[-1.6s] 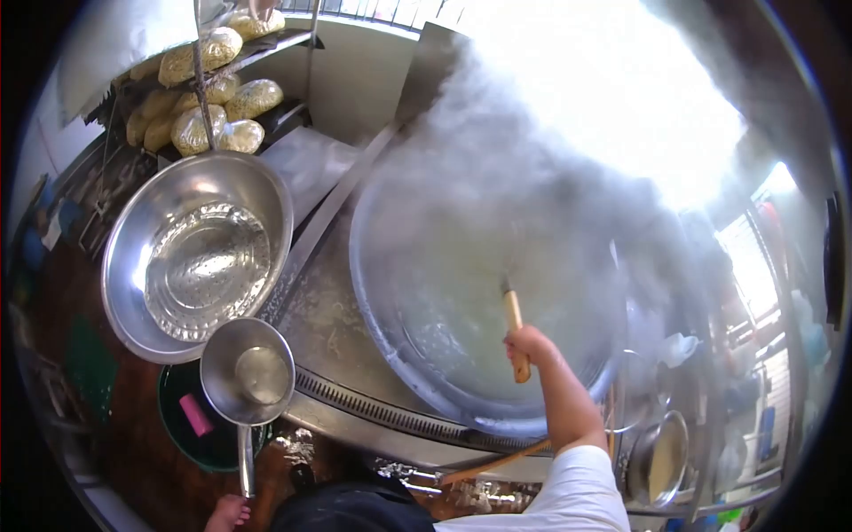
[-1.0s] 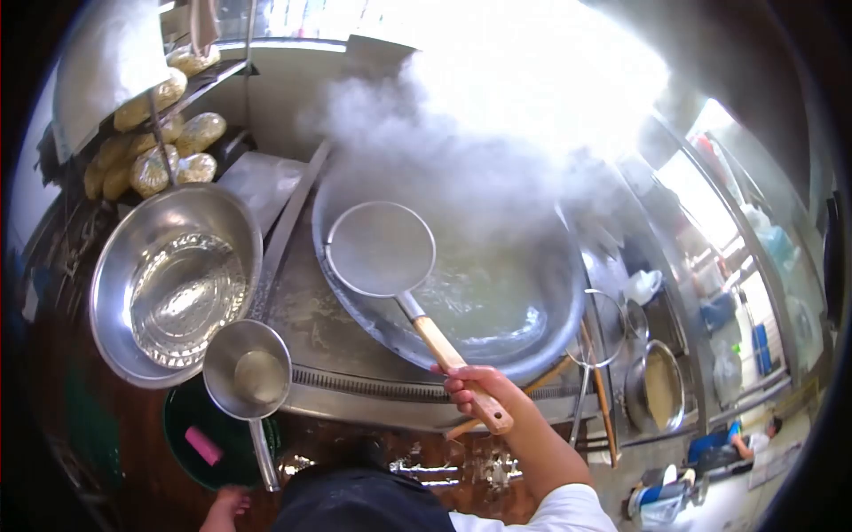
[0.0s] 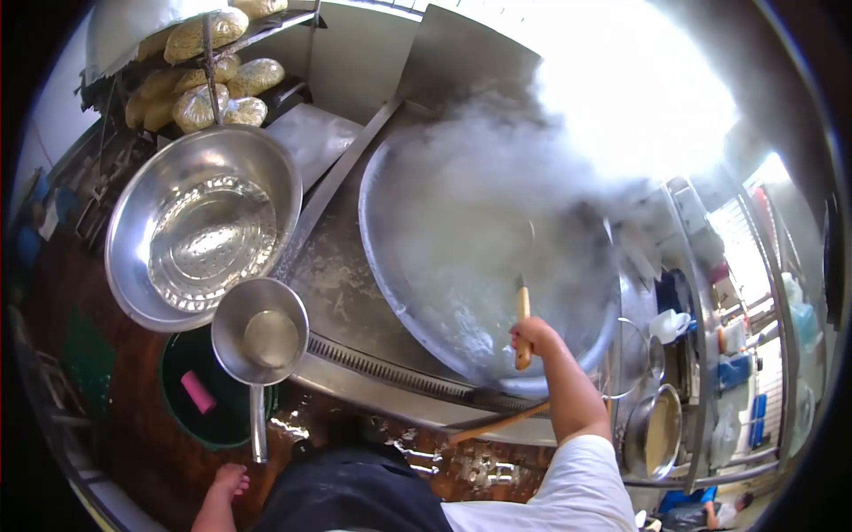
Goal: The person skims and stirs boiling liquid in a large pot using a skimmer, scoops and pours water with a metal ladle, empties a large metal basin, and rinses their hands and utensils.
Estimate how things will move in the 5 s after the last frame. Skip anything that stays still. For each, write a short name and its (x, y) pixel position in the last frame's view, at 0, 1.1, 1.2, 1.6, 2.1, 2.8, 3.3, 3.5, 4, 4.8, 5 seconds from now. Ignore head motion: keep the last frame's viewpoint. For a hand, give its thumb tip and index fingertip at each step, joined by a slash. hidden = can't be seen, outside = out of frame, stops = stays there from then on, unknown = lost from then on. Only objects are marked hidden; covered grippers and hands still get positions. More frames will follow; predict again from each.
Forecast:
mesh skimmer with wooden handle: (522, 277) (421, 307) (427, 306) (457, 340) (621, 400) (598, 387) (604, 379) stops
steel ladle pot with long handle: (260, 339) (260, 339) (260, 339) (260, 339) (260, 339) (260, 339) (260, 339) (267, 333) (244, 236) (230, 374) (227, 392)
left hand: (243, 470)/(245, 473) (232, 471)/(234, 475) (230, 474)/(232, 478) (236, 474)/(239, 477) (248, 485)/(248, 485) (270, 520)/(269, 519) (248, 510)/(251, 511) (221, 486)/(216, 479) (207, 374)/(204, 359) outside (206, 525)/(207, 523)
right hand: (512, 332)/(514, 333) (398, 475)/(405, 460) (406, 470)/(417, 457) (429, 493)/(440, 478) (569, 442)/(570, 444) (566, 422)/(587, 417) (281, 408)/(278, 407) (257, 397)/(254, 390) (255, 392)/(250, 356) (252, 398)/(259, 394) (243, 427)/(250, 427)

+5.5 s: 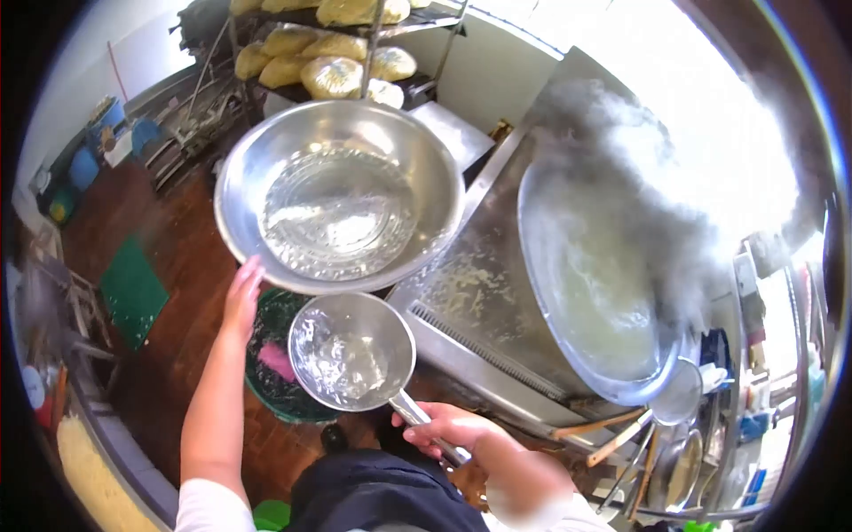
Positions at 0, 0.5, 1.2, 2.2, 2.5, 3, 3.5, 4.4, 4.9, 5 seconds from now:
steel ladle pot with long handle: (358, 358) (494, 232) (566, 165) (570, 225) (563, 221) (470, 167) (460, 164) (328, 349) (329, 377) (326, 378)
left hand: (258, 271)/(256, 261) (343, 263)/(327, 256) (493, 234)/(480, 212) (488, 254)/(480, 231) (504, 225)/(508, 227) (474, 219)/(473, 216) (442, 210)/(435, 197) outside (255, 485)/(253, 484) (267, 469)/(259, 465)
right hand: (407, 436)/(398, 426) (527, 308)/(514, 296) (579, 208)/(578, 206) (597, 288)/(591, 278) (581, 284)/(577, 273) (476, 235)/(468, 234) (460, 222)/(458, 233) (364, 376)/(367, 370) (356, 426)/(357, 423) (373, 437)/(370, 431)

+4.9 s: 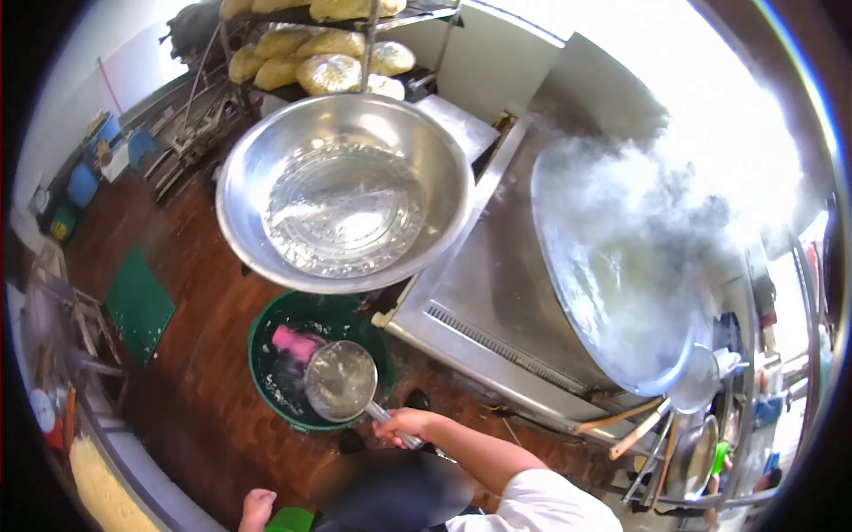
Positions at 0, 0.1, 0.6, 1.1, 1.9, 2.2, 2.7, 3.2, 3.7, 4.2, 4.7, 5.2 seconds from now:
steel ladle pot with long handle: (345, 384) (342, 387) (494, 158) (562, 174) (472, 234) (508, 208) (272, 336) (347, 387) (306, 398) (252, 200) (261, 231) (290, 407)
large perforated steel basin: (345, 193) (345, 193) (345, 193) (345, 193) (345, 193) (345, 193) (345, 193) (345, 193) (343, 196) (363, 213) (353, 203) (321, 170)
left hand: (273, 496)/(271, 495) (285, 480)/(276, 476) (387, 382)/(381, 373) (487, 207)/(489, 215) (491, 298)/(485, 291) (476, 254)/(462, 248) (274, 425)/(291, 398) (193, 385)/(195, 373) (238, 192)/(242, 158) (274, 207)/(279, 196) (248, 194)/(259, 184) (217, 181)/(221, 183)
right hand: (376, 433)/(375, 430) (395, 446)/(391, 439) (515, 226)/(497, 221) (576, 241)/(575, 237) (494, 286)/(482, 289) (476, 240)/(465, 235) (304, 422)/(308, 407) (346, 427)/(355, 424) (265, 449)/(279, 448) (186, 252)/(209, 254) (194, 283)/(223, 287) (208, 430)/(241, 430)

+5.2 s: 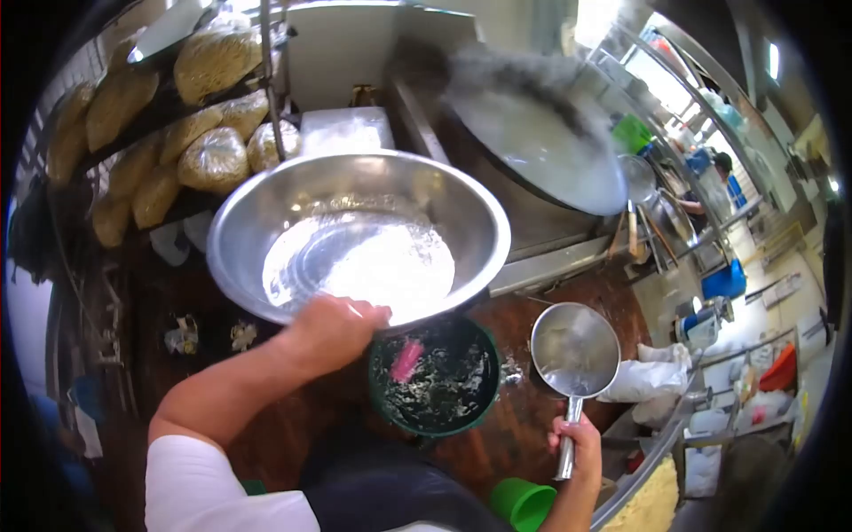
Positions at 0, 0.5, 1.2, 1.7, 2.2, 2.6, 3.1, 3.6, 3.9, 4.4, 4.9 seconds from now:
steel ladle pot with long handle: (575, 358) (517, 264) (490, 366) (461, 367) (483, 375) (571, 316) (599, 169) (601, 129) (564, 190) (477, 385) (429, 387)
large perforated steel basin: (359, 241) (305, 150) (371, 218) (398, 269) (380, 254) (372, 249) stops
left hand: (369, 323)/(371, 321) (206, 50)/(191, 77) (295, 229)/(278, 229) (394, 387)/(399, 381) (406, 359)/(407, 348) (348, 391)/(333, 388) (474, 417)/(467, 420) (489, 422)/(483, 428) (486, 431)/(476, 435) (508, 387)/(504, 384) (461, 409)/(446, 410)
right hand: (565, 427)/(562, 408) (498, 327)/(508, 310) (514, 407)/(514, 396) (485, 380)/(486, 385) (512, 408)/(509, 404) (599, 366)/(594, 360) (609, 197)/(607, 195) (611, 158)/(609, 152) (584, 244)/(574, 239) (533, 396)/(519, 391) (577, 349)/(579, 352)

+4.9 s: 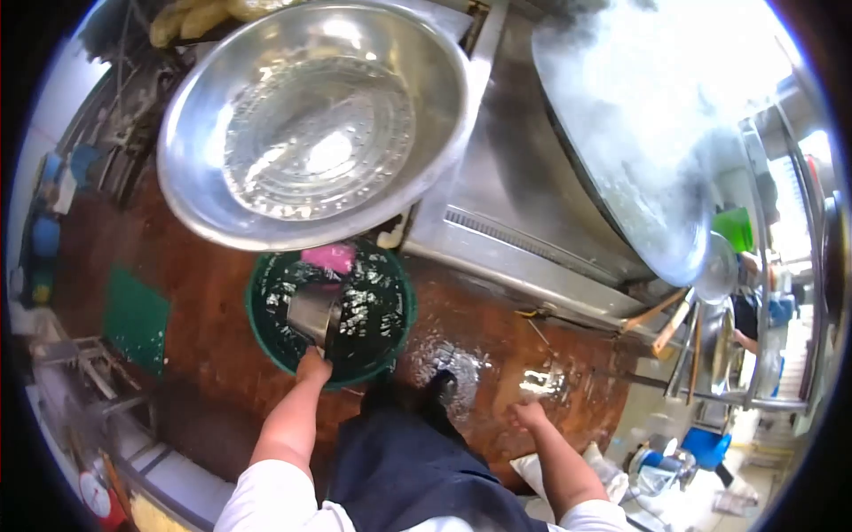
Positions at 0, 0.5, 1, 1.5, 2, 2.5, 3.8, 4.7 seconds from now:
steel ladle pot with long handle: (315, 314) (355, 336) (563, 313) (672, 156) (653, 98) (545, 190) (337, 341) (688, 184)
left hand: (328, 361)/(316, 351) (378, 393)/(371, 386) (565, 412)/(553, 394) (652, 202)/(648, 203) (622, 146)/(616, 129) (532, 298)/(520, 282) (352, 397)/(348, 390) (667, 231)/(663, 232)
right hand: (506, 405)/(508, 410) (500, 403)/(498, 405) (545, 383)/(541, 384) (568, 411)/(563, 414) (553, 418)/(549, 423) (554, 398)/(552, 406) (511, 417)/(514, 419) (577, 408)/(574, 412)

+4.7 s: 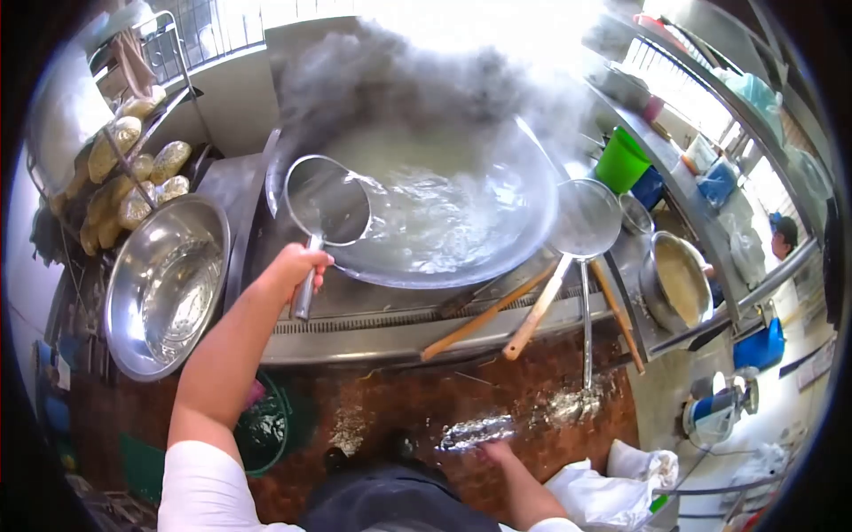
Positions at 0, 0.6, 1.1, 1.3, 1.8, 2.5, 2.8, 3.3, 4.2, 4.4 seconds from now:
steel ladle pot with long handle: (326, 207) (298, 150) (232, 446) (223, 451) (254, 425) (210, 342) (200, 285) (178, 202) (172, 234) (173, 302)
left hand: (331, 262)/(319, 268) (289, 223)/(286, 211) (253, 486)/(252, 479) (240, 484)/(239, 479) (266, 456)/(265, 456) (217, 408)/(213, 401) (208, 341)/(211, 338) (187, 240)/(184, 243) (178, 280)/(178, 283) (181, 357)/(180, 354)
right hand: (474, 443)/(475, 448) (471, 443)/(473, 451) (412, 446)/(418, 446) (363, 449)/(369, 451) (400, 473)/(412, 475) (259, 308)/(260, 313) (272, 299)/(271, 303) (313, 328)/(313, 334) (272, 297)/(277, 294) (259, 254)/(265, 236)

